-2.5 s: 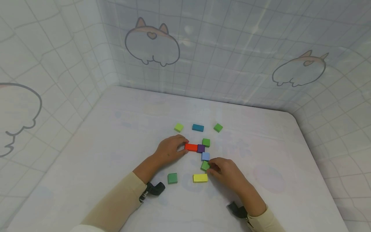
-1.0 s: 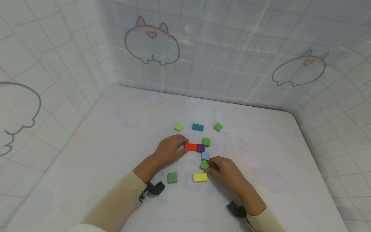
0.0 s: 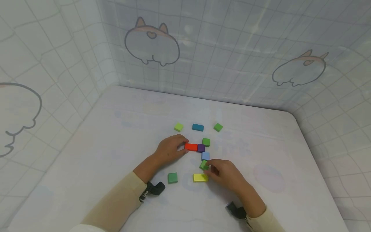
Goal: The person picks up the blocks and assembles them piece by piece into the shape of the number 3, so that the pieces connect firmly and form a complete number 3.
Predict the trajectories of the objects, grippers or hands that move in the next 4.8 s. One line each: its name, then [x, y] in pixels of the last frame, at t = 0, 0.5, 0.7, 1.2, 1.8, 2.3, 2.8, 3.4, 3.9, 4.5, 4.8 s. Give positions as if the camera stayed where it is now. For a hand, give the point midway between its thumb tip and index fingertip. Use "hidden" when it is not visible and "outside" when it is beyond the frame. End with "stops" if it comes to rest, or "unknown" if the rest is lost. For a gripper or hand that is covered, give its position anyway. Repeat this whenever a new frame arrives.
yellow rectangular block: [200, 178] [199, 177] [197, 176] [194, 174] [193, 172] stops
right hand: [199, 173] [196, 181] [194, 181] [193, 179] [193, 179] [192, 178] [192, 177] [192, 177] [192, 177] [192, 176] [187, 179]

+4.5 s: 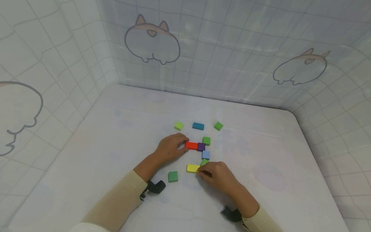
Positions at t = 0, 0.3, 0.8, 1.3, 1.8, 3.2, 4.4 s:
dark green square block: [173, 177] [173, 177] [173, 177] [173, 176] [174, 172] [177, 167] [180, 166]
right hand: [192, 175] [187, 178] [169, 180] [169, 180] [170, 175] [172, 170] [175, 169]

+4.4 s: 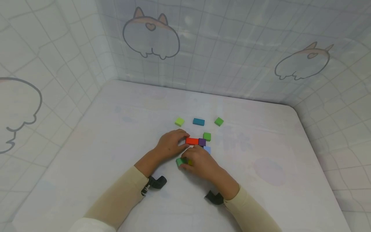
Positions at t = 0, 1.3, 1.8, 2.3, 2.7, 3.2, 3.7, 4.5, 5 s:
green square block: [219, 121] [219, 121] [219, 121] [219, 121] [219, 121] [218, 122] [216, 125] [213, 126] [211, 127]
right hand: [175, 166] [184, 152] [204, 138] [215, 133] [219, 126] [217, 124] [215, 126] [213, 128] [211, 129]

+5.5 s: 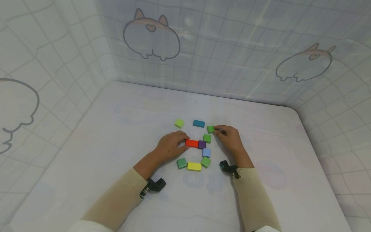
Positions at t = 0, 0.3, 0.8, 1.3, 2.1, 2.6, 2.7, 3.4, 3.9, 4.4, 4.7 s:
right hand: [210, 130] [209, 131] [208, 132] [207, 133] [207, 133] [207, 134] [207, 134] [200, 121] [194, 123] stops

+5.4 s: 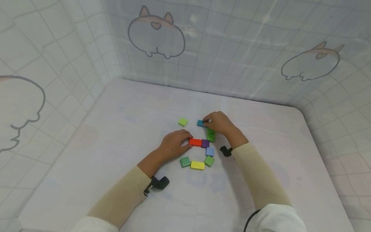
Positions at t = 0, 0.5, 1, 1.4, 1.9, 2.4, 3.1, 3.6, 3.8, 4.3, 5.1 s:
lime green square block: [183, 122] [183, 122] [183, 122] [183, 122] [182, 123] [183, 123] [188, 121] [191, 120] stops
right hand: [198, 124] [199, 121] [192, 118] [182, 119] [177, 124] [178, 124] [183, 122] [186, 122] stops

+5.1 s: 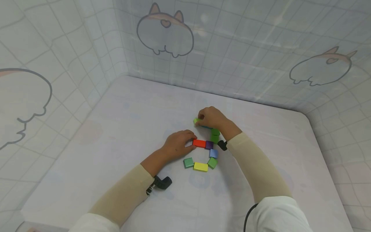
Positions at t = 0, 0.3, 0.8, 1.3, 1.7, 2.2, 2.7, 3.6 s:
right hand: [192, 123] [192, 123] [196, 115] [210, 114] [211, 116] [195, 120] stops

